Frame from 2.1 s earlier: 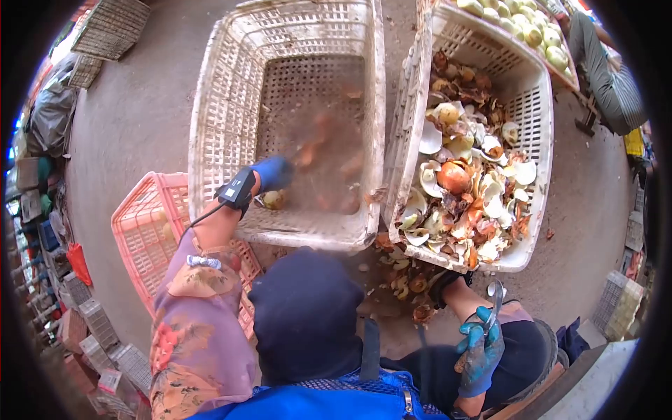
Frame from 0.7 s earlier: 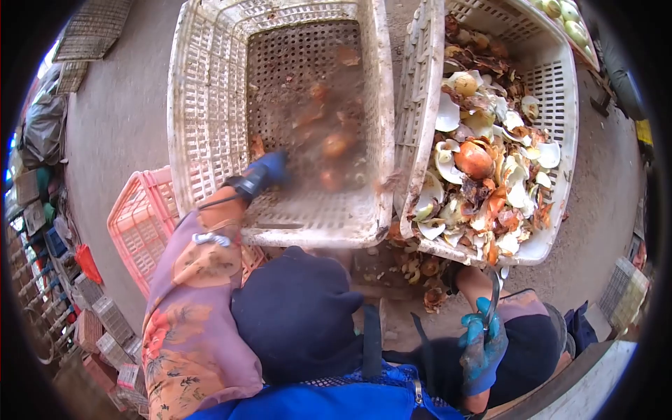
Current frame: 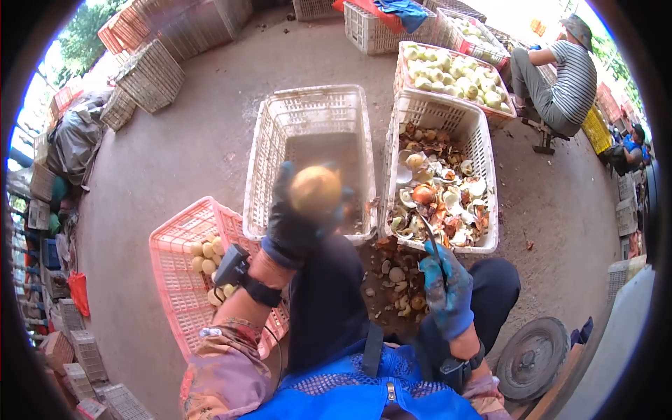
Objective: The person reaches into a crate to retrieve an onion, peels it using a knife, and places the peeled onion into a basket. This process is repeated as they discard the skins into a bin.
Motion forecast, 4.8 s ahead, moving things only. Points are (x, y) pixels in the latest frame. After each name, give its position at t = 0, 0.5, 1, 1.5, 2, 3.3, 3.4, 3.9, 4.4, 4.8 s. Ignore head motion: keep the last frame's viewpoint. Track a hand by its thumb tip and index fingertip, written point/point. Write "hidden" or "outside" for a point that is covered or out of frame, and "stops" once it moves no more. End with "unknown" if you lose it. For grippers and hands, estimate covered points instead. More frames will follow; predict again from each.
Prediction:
curved knife with wooden handle: (434, 247) hidden hidden hidden hidden (456, 273) (450, 276) (448, 283) (441, 291) (440, 290)
yellow onion: (316, 191) (384, 260) (413, 262) (410, 259) (418, 256) (425, 250) (427, 252) (430, 256) (427, 261) (429, 261)
left hand: (284, 166)/(330, 165) (369, 247)/(378, 241) (405, 255)/(403, 248) (414, 253)/(409, 248) (419, 256)/(418, 245) (429, 245)/(424, 229) (431, 249)/(427, 231) (434, 261)/(432, 237) (427, 251)/(424, 239) (428, 255)/(424, 239)
right hand: (432, 266)/(432, 247) (392, 299)/(401, 289) (413, 283)/(417, 279) (414, 283)/(422, 274) (423, 275)/(427, 268) (460, 283)/(442, 285) (454, 290)/(436, 293) (448, 295)/(430, 306) (439, 298)/(428, 303) (441, 295)/(424, 306)

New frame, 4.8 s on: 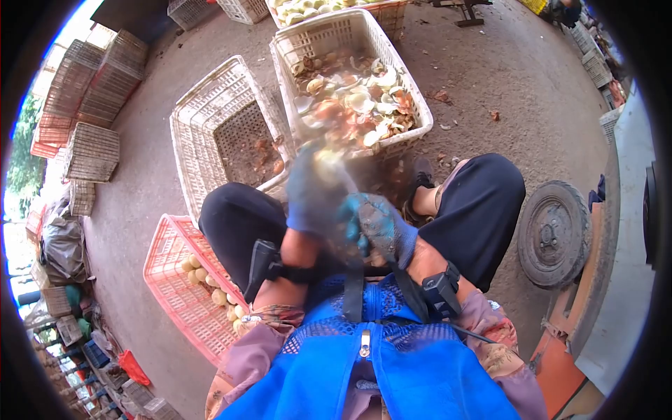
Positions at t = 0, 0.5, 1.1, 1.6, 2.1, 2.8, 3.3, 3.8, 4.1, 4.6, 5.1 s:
curved knife with wooden handle: (352, 189) (356, 194) (363, 202) (388, 191) (375, 193) (378, 204) (392, 194) (378, 201) (376, 203) (382, 199) (412, 176)
yellow onion: (329, 165) (331, 165) (336, 171) (353, 173) (347, 167) (353, 180) (351, 172) (354, 169) (356, 167) (360, 177) (366, 179)
left hand: (328, 160)/(318, 147) (332, 164)/(324, 150) (339, 178)/(337, 156) (365, 177)/(351, 155) (368, 177)/(349, 150) (364, 192)/(354, 161) (367, 177)/(355, 148) (362, 176)/(360, 153) (354, 171)/(353, 153) (353, 160)/(359, 163) (374, 187)/(367, 162)
right hand: (352, 194)/(344, 213) (356, 195)/(345, 218) (364, 210)/(351, 224) (386, 186)/(363, 201) (377, 205)/(368, 221) (379, 211)/(368, 230) (393, 205)/(378, 222) (377, 214)/(367, 231) (375, 216)/(363, 220) (391, 206)/(370, 213) (392, 187)/(389, 177)

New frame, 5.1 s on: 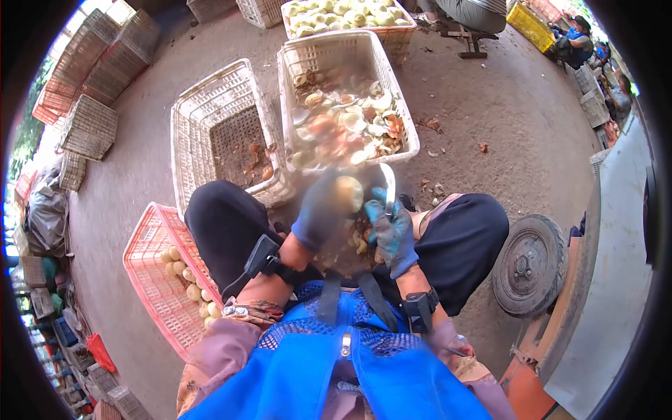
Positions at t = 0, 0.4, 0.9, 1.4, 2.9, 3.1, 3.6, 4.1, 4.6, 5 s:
curved knife with wooden handle: (391, 196) (380, 191) (348, 202) (345, 211) (352, 215) hidden hidden hidden hidden (401, 161)
yellow onion: (348, 194) (357, 193) (325, 192) (326, 195) (334, 191) (336, 196) (342, 197) (352, 187) (347, 180) (340, 189)
left hand: (354, 203)/(351, 179) (361, 201)/(362, 181) (326, 179)/(329, 177) (308, 174)/(328, 179) (335, 185)/(333, 176) (341, 189)/(337, 180) (347, 191)/(343, 181) (359, 181)/(351, 172) (356, 186)/(352, 165) (349, 199)/(342, 174)
right hand: (371, 204)/(370, 195) (380, 194)/(361, 206) (354, 217)/(357, 194) (350, 232)/(350, 197) (356, 231)/(357, 213) (355, 233)/(359, 220) (362, 225)/(365, 210) (363, 204)/(366, 191) (374, 174)/(366, 167) (372, 174)/(372, 164)

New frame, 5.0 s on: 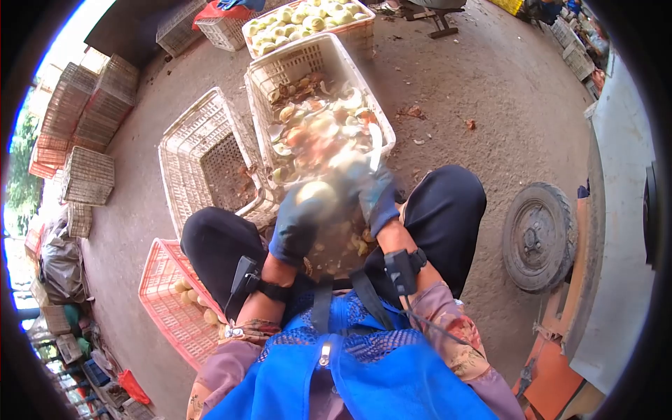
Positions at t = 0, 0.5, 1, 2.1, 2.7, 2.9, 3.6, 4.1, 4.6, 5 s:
curved knife with wooden handle: (376, 157) hidden hidden (321, 202) (339, 198) (350, 185) hidden hidden hidden hidden
yellow onion: (316, 198) (307, 188) (310, 190) (299, 190) (310, 193) (315, 198) (323, 199) (330, 193) (315, 156) (314, 166)
left hand: (324, 207)/(317, 183) (315, 202)/(300, 169) (308, 205)/(296, 179) (304, 199)/(287, 182) (315, 202)/(301, 185) (320, 206)/(306, 186) (328, 217)/(320, 187) (332, 213)/(321, 190) (316, 187)/(312, 158) (316, 197)/(314, 171)
right hand: (348, 176)/(347, 166) (333, 190)/(323, 173) (338, 205)/(332, 197) (331, 221)/(337, 216) (348, 215)/(351, 205) (349, 204)/(350, 204) (332, 202)/(329, 200) (335, 196)/(334, 192) (321, 161)/(317, 167) (326, 179)/(324, 176)

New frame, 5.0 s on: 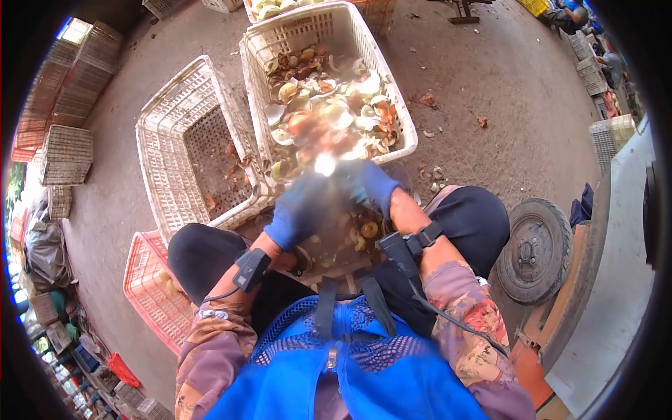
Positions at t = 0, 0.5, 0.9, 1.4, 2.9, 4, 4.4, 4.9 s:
curved knife with wooden handle: hidden hidden hidden hidden hidden (314, 130) (316, 180) (410, 165)
yellow onion: (326, 170) (322, 169) (309, 172) (293, 175) (296, 176) (216, 160) (151, 296) hidden
left hand: (326, 206)/(326, 177) (317, 191)/(314, 165) (305, 195)/(298, 169) (299, 187)/(285, 161) (306, 192)/(297, 161) (188, 163)/(210, 147) (143, 299)/(143, 290) (155, 187)/(162, 179)
right hand: (335, 181)/(332, 175) (331, 167)/(329, 163) (320, 161)/(325, 158) (320, 148)/(326, 144) (302, 178)/(302, 181) (310, 153)/(314, 136) (327, 196)/(313, 174) (391, 157)/(392, 137)

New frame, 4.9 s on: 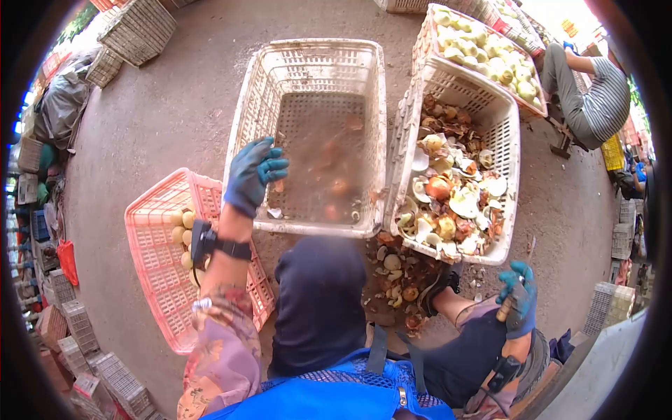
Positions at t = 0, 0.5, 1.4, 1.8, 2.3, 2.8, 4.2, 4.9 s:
curved knife with wooden handle: (514, 289) (496, 257) (480, 251) (462, 266) (429, 312) hidden hidden hidden
reddish-brown onion: (338, 187) (338, 187) (329, 159) (353, 177) (401, 244) (415, 248) (441, 250) (438, 226)
left hand: (263, 146)/(272, 141) (332, 209)/(336, 200) (323, 142)/(339, 151) (340, 156)/(377, 169) (423, 260)/(413, 242) (427, 255)/(419, 261) (452, 286)/(459, 270) (457, 261)/(457, 239)
right hand: (508, 277)/(511, 259) (485, 263)/(490, 247) (475, 254)/(475, 236) (458, 287)/(458, 266) (424, 326)/(429, 317) (422, 295)/(428, 285) (446, 255)/(446, 247) (451, 248)/(444, 245)

